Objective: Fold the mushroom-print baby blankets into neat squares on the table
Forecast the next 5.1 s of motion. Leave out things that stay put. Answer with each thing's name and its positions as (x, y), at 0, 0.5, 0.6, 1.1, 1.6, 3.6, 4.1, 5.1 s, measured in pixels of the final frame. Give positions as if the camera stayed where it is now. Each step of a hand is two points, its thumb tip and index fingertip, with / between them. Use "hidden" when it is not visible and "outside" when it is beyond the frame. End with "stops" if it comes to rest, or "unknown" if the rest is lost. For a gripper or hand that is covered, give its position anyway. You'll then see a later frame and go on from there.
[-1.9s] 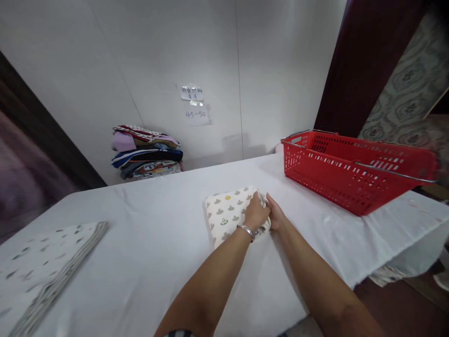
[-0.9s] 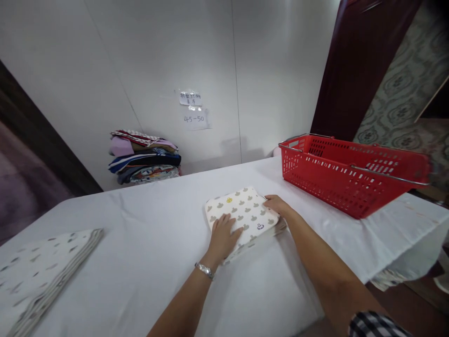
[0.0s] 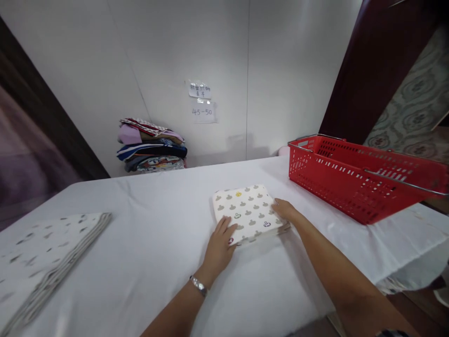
folded white mushroom-print baby blanket: (248, 214) (240, 220) (237, 221) (237, 220) (242, 220) (209, 226) stops
left hand: (228, 242)/(235, 225) (218, 231)/(226, 219) (234, 228)/(236, 217) (247, 237)/(246, 225) (225, 219)/(219, 207) (183, 225)/(179, 215) (183, 246)/(179, 232) (236, 245)/(237, 237)
right hand: (273, 208)/(271, 206) (266, 207)/(268, 196) (251, 197)/(249, 190) (234, 204)/(235, 192) (232, 203)/(234, 192) (228, 229)/(237, 215) (243, 232)/(242, 223) (245, 247)/(242, 226)

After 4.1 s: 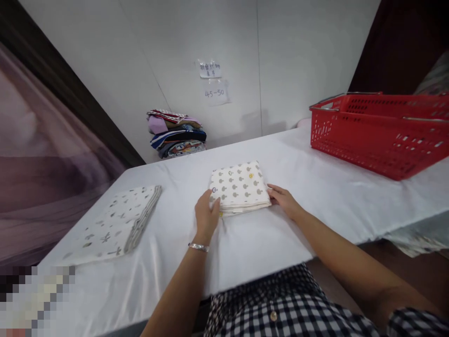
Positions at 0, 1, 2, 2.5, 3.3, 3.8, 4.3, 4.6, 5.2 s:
left hand: (221, 201)/(215, 192) (263, 200)/(263, 195) (240, 206)/(241, 200) (237, 203)/(240, 203) (239, 205)/(242, 202) (238, 202)/(241, 202) (230, 204)/(237, 203) (234, 207)/(239, 206) (238, 205)/(240, 206)
right hand: (268, 190)/(266, 185) (271, 202)/(266, 187) (263, 203)/(257, 200) (253, 200)/(253, 204) (254, 203)/(250, 204) (252, 199)/(250, 203) (256, 198)/(250, 203) (257, 202)/(251, 206) (253, 204)/(249, 206)

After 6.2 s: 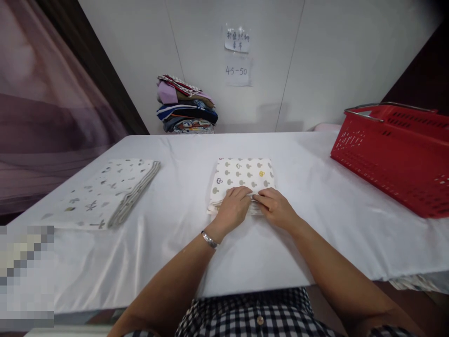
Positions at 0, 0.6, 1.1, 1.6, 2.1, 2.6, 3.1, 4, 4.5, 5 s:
left hand: (248, 201)/(250, 204) (245, 201)/(248, 201) (245, 203)/(249, 205) (245, 204)/(249, 206) (245, 203)/(249, 206) (254, 203)/(257, 203) (266, 204)/(267, 208) (268, 207)/(268, 209) (267, 209)/(270, 208) (268, 208)/(269, 212)
right hand: (260, 202)/(250, 198) (263, 200)/(259, 204) (263, 200)/(262, 208) (264, 201)/(264, 209) (266, 200)/(260, 197) (274, 187)/(270, 185) (271, 187)/(270, 181) (261, 165)/(266, 162) (262, 161)/(263, 160) (262, 166)/(268, 160)

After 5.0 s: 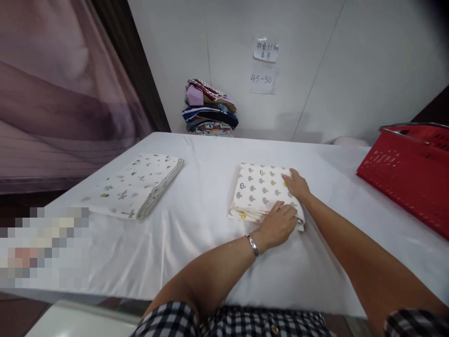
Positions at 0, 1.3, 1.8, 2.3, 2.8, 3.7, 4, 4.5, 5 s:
left hand: (293, 220)/(292, 224) (292, 219)/(294, 220) (290, 218)/(294, 218) (297, 218)/(296, 219) (296, 217)/(298, 220) (295, 222)/(296, 221) (297, 220)/(299, 222) (294, 220)/(294, 219) (278, 214)/(283, 207)
right hand: (284, 176)/(290, 170) (307, 220)/(300, 214) (305, 221)/(298, 213) (305, 220)/(297, 214) (304, 222)/(297, 214) (303, 221)/(297, 215) stops

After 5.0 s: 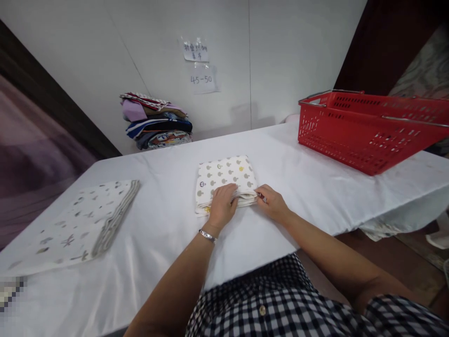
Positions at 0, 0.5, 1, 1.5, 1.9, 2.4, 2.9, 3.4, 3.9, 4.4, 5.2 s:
left hand: (236, 198)/(238, 190) (237, 196)/(244, 193) (226, 201)/(236, 196) (212, 204)/(223, 200) (217, 203)/(224, 197) (224, 201)/(229, 200) (231, 200)/(234, 198) (233, 202)/(236, 202) (239, 199)/(241, 197) stops
right hand: (258, 198)/(253, 195) (256, 196)/(250, 192) (258, 197)/(251, 194) (257, 198)/(251, 196) (245, 197)/(240, 197) (245, 196)/(237, 194) (246, 197)/(236, 194) (246, 197)/(237, 194) (247, 199)/(236, 195) (248, 195)/(239, 193) (247, 197)/(240, 197)

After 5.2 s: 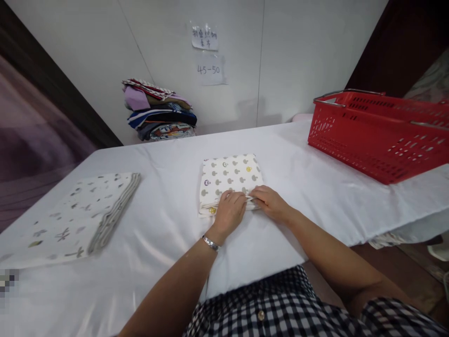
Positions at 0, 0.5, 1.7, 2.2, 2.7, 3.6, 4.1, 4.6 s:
left hand: (245, 202)/(248, 202) (243, 202)/(245, 201) (229, 205)/(232, 205) (225, 202)/(230, 200) (223, 207)/(226, 207) (229, 206)/(229, 204) (234, 203)/(233, 202) (228, 206)/(233, 206)

